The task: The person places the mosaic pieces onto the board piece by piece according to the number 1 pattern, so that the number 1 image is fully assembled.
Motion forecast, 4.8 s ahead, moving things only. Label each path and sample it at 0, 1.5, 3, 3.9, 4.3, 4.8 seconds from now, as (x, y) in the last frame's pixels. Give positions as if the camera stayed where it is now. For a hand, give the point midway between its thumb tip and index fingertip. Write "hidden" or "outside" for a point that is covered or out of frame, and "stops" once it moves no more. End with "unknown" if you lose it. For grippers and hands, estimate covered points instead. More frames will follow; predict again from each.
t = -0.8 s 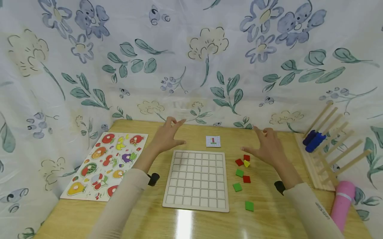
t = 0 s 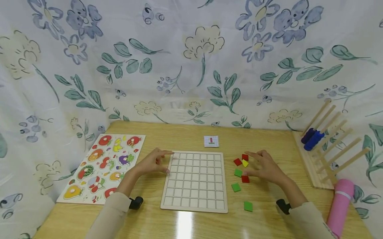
yellow triangular mosaic tile: (245, 163) (245, 163) (244, 163) (228, 161) (222, 161) (214, 161)
right hand: (241, 162) (242, 162) (242, 165) (226, 164) (220, 163) (212, 164)

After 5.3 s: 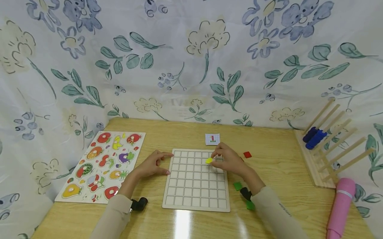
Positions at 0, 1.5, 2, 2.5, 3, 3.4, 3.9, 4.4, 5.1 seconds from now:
yellow triangular mosaic tile: (209, 161) (192, 159) stops
right hand: (207, 162) (190, 160) (188, 161) (188, 161) (189, 161) (201, 158) (220, 156) (230, 156) (240, 154)

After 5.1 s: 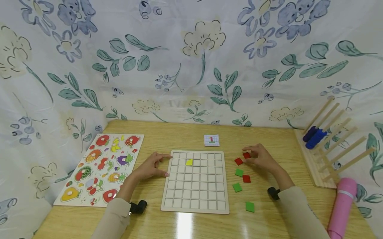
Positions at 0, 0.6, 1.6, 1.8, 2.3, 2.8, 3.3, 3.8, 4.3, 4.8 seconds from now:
red square mosaic tile: (247, 155) (247, 157) (241, 157) (236, 157) (223, 158) (212, 157) (205, 159) (199, 161) stops
right hand: (239, 155) (244, 158) (237, 159) (232, 159) (219, 160) (208, 159) (200, 160) (195, 163) stops

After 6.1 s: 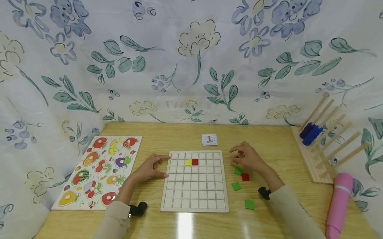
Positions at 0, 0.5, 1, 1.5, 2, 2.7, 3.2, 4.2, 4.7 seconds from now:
red square mosaic tile: (237, 160) (237, 160) (237, 160) (239, 160) (239, 160) (230, 159) (220, 160) (207, 162) (202, 163)
right hand: (227, 156) (233, 157) (234, 160) (236, 161) (236, 162) (227, 162) (218, 162) (205, 164) (200, 166)

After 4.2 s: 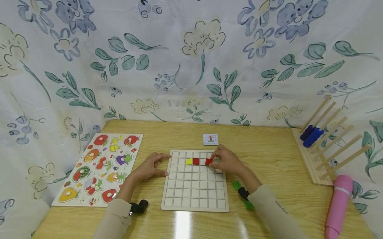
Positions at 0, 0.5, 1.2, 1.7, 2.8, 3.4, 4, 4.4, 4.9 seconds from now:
red square mosaic tile: (209, 161) (203, 163) (196, 167) stops
right hand: (207, 164) (201, 165) (194, 169) (193, 170) (202, 167) (213, 166) (225, 168) (230, 169) (238, 172)

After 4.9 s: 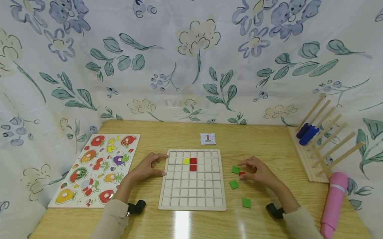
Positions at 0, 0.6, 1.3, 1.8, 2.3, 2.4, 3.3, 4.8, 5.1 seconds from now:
red square mosaic tile: (242, 175) (242, 175) (243, 176) (241, 174) (234, 171) (233, 171) (215, 170) (193, 174) (192, 174)
right hand: (235, 171) (238, 175) (239, 177) (237, 175) (231, 174) (229, 173) (211, 173) (189, 176) (189, 176)

